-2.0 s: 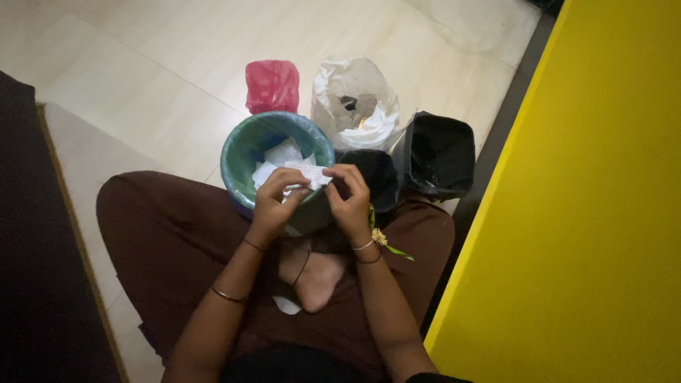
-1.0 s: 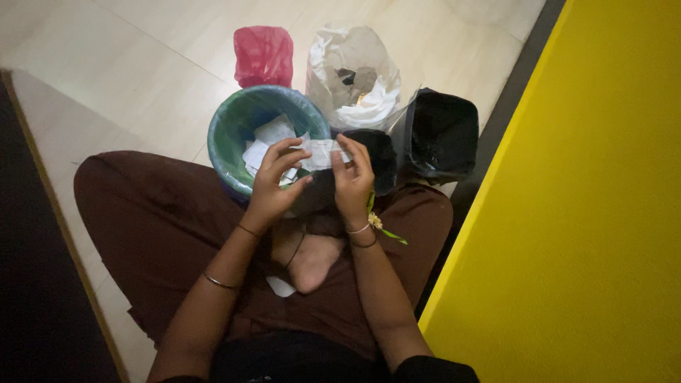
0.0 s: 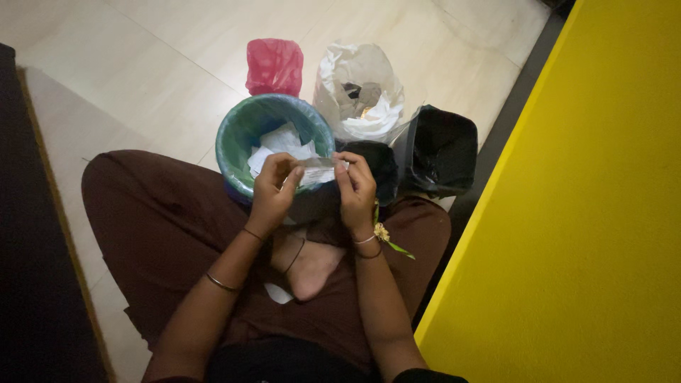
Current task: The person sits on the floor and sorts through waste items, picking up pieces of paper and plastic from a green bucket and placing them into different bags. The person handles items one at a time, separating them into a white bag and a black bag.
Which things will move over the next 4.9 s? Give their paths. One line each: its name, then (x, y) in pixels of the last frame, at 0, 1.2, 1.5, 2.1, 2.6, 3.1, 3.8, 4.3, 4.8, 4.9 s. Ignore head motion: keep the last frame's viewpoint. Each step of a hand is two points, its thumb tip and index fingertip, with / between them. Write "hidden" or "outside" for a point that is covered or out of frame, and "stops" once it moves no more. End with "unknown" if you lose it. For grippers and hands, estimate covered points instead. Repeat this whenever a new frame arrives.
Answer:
white printed paper slip: (317, 164) (320, 173) (322, 171) (315, 160) (315, 180) (321, 170) (332, 155) (319, 176) stops
left hand: (300, 170)/(295, 161) (299, 178)/(303, 169) (307, 182)/(305, 168) (310, 179)/(307, 169) (304, 173)/(300, 162) (300, 185)/(308, 170) (307, 175)/(306, 165) (313, 194)/(318, 157) (306, 184)/(311, 173) (305, 181)/(308, 172)
right hand: (339, 166)/(337, 174) (345, 171)/(339, 167) (346, 178)/(337, 162) (332, 174)/(338, 169) (337, 176)/(334, 167) (342, 176)/(338, 162) (335, 173)/(340, 170) (333, 184)/(325, 172) (340, 178)/(335, 164) (344, 168)/(341, 168)

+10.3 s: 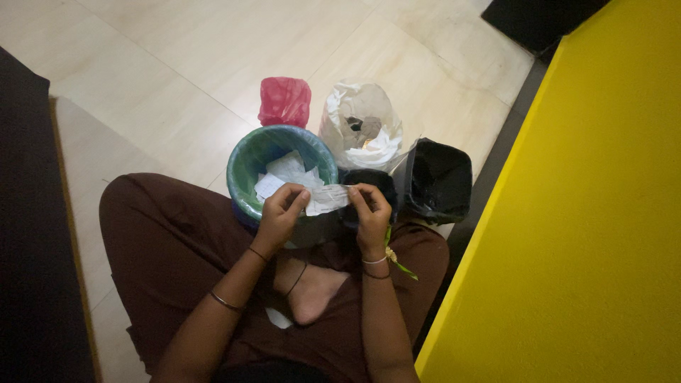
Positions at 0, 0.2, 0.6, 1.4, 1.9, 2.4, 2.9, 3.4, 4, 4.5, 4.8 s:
white printed paper slip: (327, 199) (327, 199) (325, 197) (326, 193) (325, 193) (325, 192) (325, 190) (318, 177) hidden hidden hidden
left hand: (306, 194)/(308, 196) (306, 195)/(307, 194) (306, 196)/(302, 184) (310, 198)/(310, 194) (300, 199)/(306, 191) (310, 198)/(308, 194) (304, 196)/(299, 190) (300, 194)/(305, 181) (302, 194)/(298, 174) (304, 194)/(301, 180) (303, 195)/(304, 185)
right hand: (352, 190)/(351, 188) (350, 191)/(352, 186) (350, 191)/(350, 185) (348, 191)/(345, 188) (353, 199)/(349, 189) (348, 194)/(348, 190) (349, 192)/(347, 194) (355, 189)/(349, 186) (354, 189)/(349, 187) (357, 188)/(353, 183) (357, 187)/(371, 166)

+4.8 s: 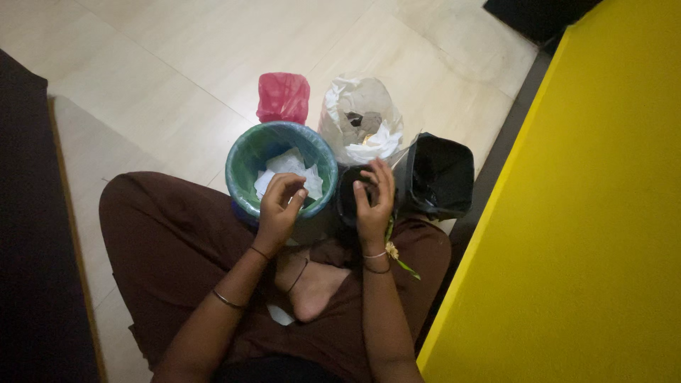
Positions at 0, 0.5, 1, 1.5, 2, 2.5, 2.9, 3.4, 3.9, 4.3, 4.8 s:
small crumpled paper scrap: hidden hidden hidden hidden (356, 107) (364, 112) (369, 110) (310, 169) (311, 192) (315, 187) (317, 190)
right hand: (357, 183)/(371, 162) (372, 161)/(375, 149) (344, 124)/(343, 115) (342, 126)/(342, 125) (360, 109)/(364, 103) (374, 116)/(374, 108) (377, 120)/(381, 115) (324, 185)/(324, 178) (320, 194)/(321, 188) (327, 188)/(328, 190) (326, 191)/(329, 187)

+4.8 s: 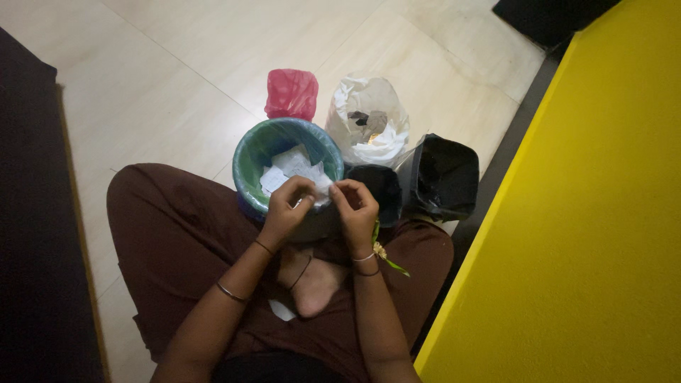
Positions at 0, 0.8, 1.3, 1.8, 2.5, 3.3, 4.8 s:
right hand: (333, 189)/(336, 185) (338, 191)/(335, 181) (336, 188)/(338, 180) (343, 185)/(342, 178) (341, 186)/(334, 182) (355, 181)/(349, 178) (353, 183)/(343, 181)

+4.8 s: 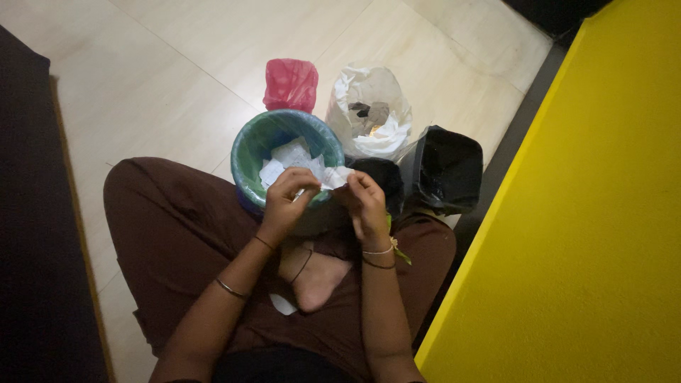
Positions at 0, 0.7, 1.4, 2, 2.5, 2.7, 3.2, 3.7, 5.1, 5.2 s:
small crumpled paper scrap: (336, 178) (330, 177) (333, 189) (335, 177) (332, 181) (330, 188) (331, 184) (324, 181) stops
left hand: (317, 190)/(317, 185) (312, 187)/(310, 167) (313, 188)/(303, 163) (313, 190)/(312, 170) (319, 189)/(318, 178) (324, 197)/(318, 167) (321, 198)/(320, 174) (328, 204)/(319, 168) (308, 190)/(313, 183) (303, 192)/(312, 181)
right hand: (354, 176)/(344, 174) (350, 179)/(350, 171) (350, 188)/(348, 181) (354, 186)/(349, 175) (347, 183)/(346, 179) (342, 188)/(341, 182) (346, 189)/(338, 179) (333, 186)/(335, 181) (340, 186)/(340, 179) (345, 186)/(340, 177)

